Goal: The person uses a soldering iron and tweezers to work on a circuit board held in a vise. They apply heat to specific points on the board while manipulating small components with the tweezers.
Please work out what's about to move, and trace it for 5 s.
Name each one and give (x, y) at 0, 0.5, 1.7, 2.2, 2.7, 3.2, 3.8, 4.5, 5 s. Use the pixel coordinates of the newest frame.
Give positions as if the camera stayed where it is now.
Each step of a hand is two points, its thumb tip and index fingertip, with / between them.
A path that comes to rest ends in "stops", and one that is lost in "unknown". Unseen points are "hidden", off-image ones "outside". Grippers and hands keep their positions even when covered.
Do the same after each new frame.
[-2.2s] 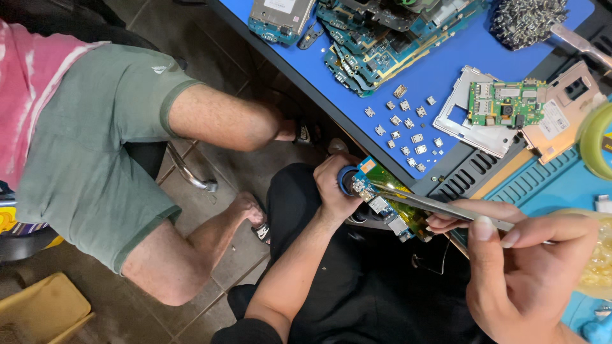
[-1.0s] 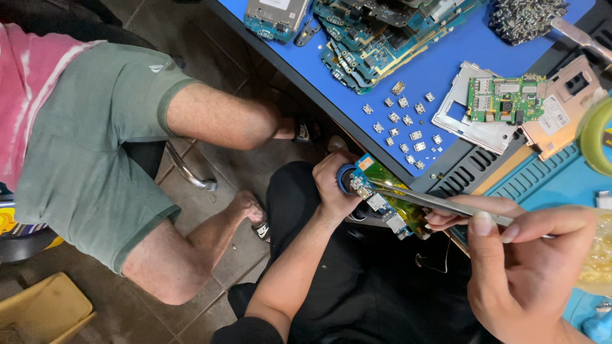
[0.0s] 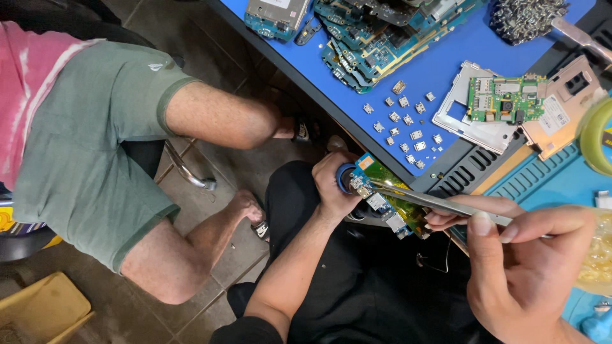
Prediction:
metal tweezers: (453, 207) (453, 206) (453, 206) (453, 206) (452, 204) (448, 202) (442, 200) stops
left hand: (366, 170)/(360, 168) (368, 169)/(357, 171) (367, 169)/(359, 170) (366, 168)/(360, 168) (367, 168)/(358, 169) (364, 164)/(356, 167) (371, 161)/(353, 168) stops

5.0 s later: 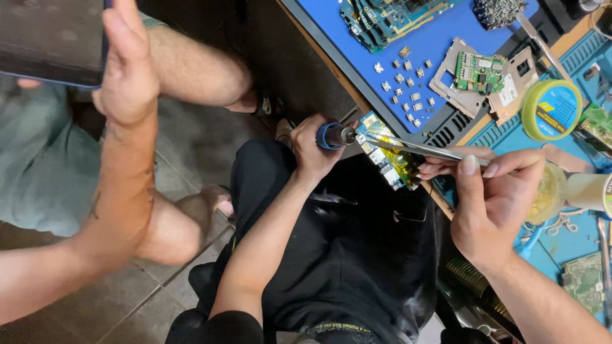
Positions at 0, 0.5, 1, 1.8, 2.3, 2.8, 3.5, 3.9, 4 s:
metal tweezers: (432, 152) (434, 152) (434, 150) (446, 157) (443, 169) (457, 123) (473, 110) (455, 125) (452, 131)
left hand: (355, 127)/(334, 132) (347, 129)/(333, 130) (349, 129)/(334, 132) (346, 132)/(333, 131) stops
right hand: (468, 161)/(494, 169) (469, 158)/(495, 168) (469, 157)/(496, 165) (483, 161)/(512, 169) (475, 180)/(494, 187) (479, 170)/(480, 124) (484, 168)/(485, 121) (482, 167)/(468, 133) (470, 164)/(464, 145)

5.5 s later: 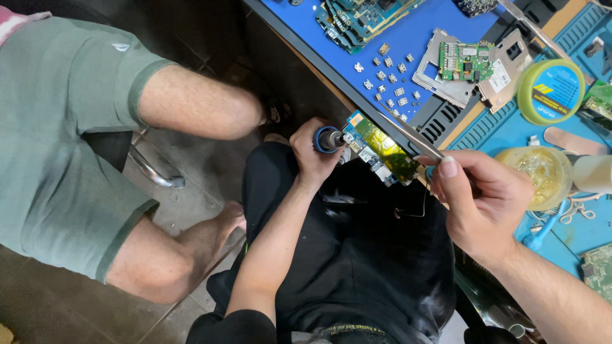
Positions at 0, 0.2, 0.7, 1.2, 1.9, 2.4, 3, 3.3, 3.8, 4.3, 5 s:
right hand: (450, 159)/(428, 162) (447, 159)/(427, 162) (447, 160)/(429, 161) (445, 159)/(428, 162) (436, 164)/(430, 163) stops

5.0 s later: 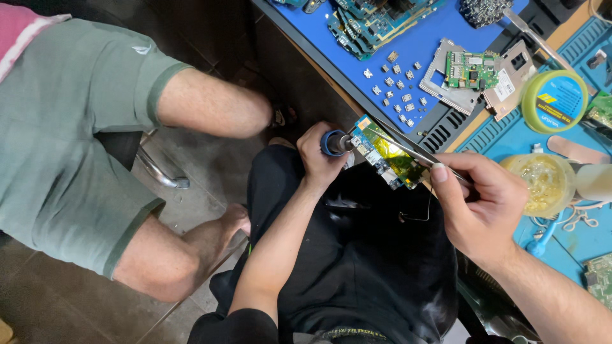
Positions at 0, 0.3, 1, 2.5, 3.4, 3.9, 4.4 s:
metal tweezers: (420, 156) (419, 156) (420, 157) (403, 183) stops
right hand: (441, 166)/(434, 168) (440, 166)/(434, 168) (440, 166)/(433, 165) (410, 188)/(414, 192) (411, 186)/(413, 191) (412, 185)/(414, 190) (415, 182)/(417, 191)

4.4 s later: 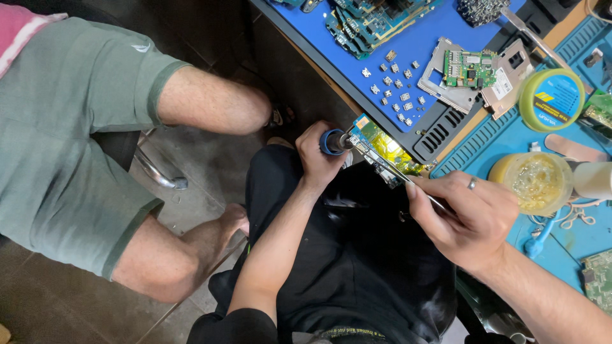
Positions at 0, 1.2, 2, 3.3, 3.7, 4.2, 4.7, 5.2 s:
metal tweezers: (404, 178) (445, 175) (604, 141) outside outside outside (544, 188) (479, 182)
small silver USB connector: (361, 147) (385, 123) (525, 95) outside hidden hidden hidden (429, 133)
left hand: (346, 138)/(337, 138) (345, 139)/(337, 135) (347, 137)/(339, 132) (350, 135)/(343, 132) (344, 138)/(338, 133) (356, 129)/(337, 134) (354, 130)/(335, 133) (339, 139)/(337, 132)
right hand: (413, 180)/(415, 189) (454, 179)/(454, 188) outside/(594, 180) outside outside unknown

